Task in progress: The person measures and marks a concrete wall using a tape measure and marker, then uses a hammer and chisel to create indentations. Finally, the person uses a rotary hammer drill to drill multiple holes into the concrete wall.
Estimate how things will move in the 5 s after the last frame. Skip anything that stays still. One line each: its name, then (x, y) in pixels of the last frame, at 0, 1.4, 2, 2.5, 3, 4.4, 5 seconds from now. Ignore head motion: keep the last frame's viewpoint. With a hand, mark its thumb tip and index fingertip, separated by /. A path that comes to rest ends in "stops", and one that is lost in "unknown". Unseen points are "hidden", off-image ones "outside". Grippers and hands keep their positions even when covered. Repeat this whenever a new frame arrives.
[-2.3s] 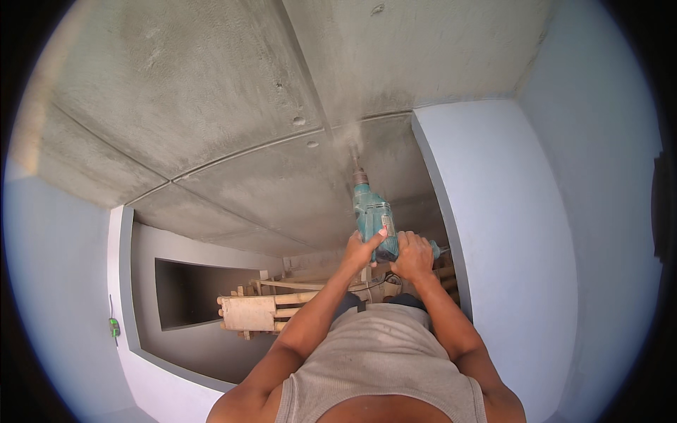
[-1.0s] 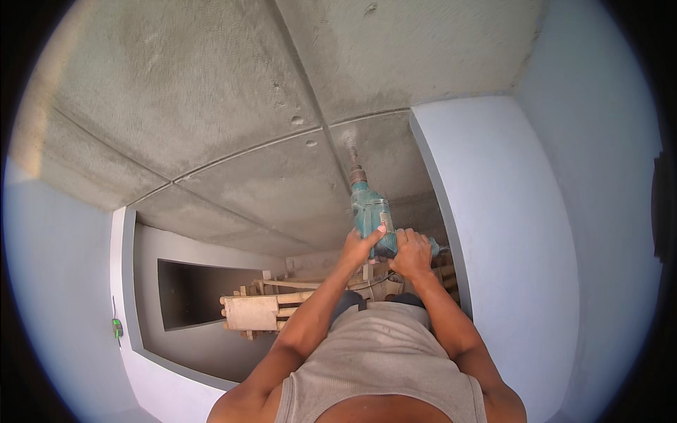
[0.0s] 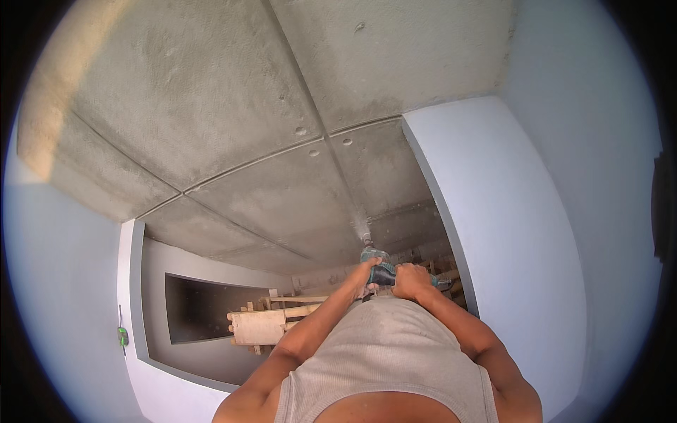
teal electric drill: (377, 266) (368, 218) (369, 218) stops
left hand: (380, 259)/(382, 268) (381, 241)/(364, 246) (380, 241)/(365, 245) (384, 241)/(366, 245) (386, 237)/(369, 243) (384, 237)/(371, 236) (383, 234)/(371, 234)
right hand: (397, 289)/(401, 278) (394, 268)/(398, 235) stops

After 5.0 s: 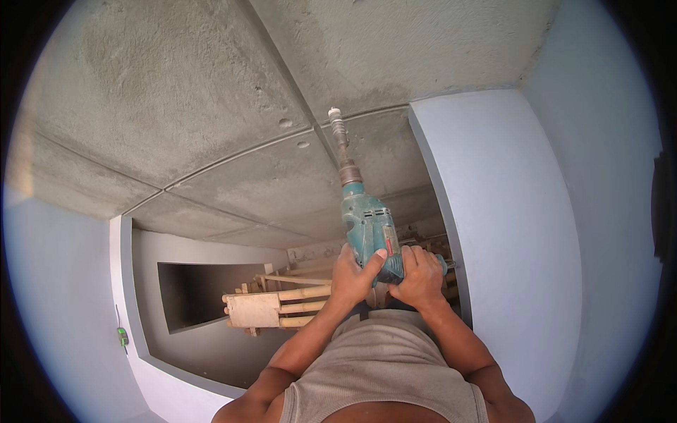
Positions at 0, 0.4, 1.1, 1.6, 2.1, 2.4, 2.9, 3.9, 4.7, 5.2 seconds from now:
right hand: (392, 281)/(402, 249) (392, 275)/(402, 243) (395, 274)/(404, 242) stops

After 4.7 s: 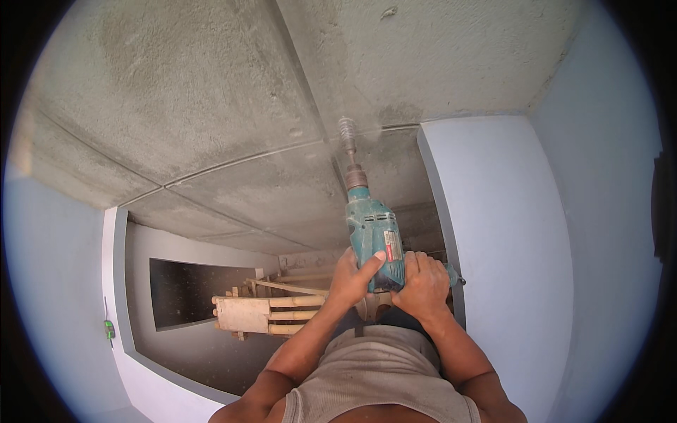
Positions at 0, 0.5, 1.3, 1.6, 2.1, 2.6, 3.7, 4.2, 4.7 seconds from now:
teal electric drill: (373, 228) (373, 228) (373, 227) (373, 226) (372, 225) (372, 245) (375, 227) stops
left hand: (381, 252)/(374, 253) (380, 251)/(374, 252) (380, 250)/(374, 251) (379, 249)/(375, 249) (376, 242)/(373, 242) (378, 244)/(374, 235) (388, 239)/(371, 245) (382, 237)/(370, 245) (381, 237)/(375, 245)
right hand: (397, 283)/(406, 259) (394, 284)/(406, 262) (393, 283)/(407, 264) (396, 285)/(407, 259) (397, 277)/(404, 263) (398, 292)/(403, 280) (393, 271)/(401, 252) stops

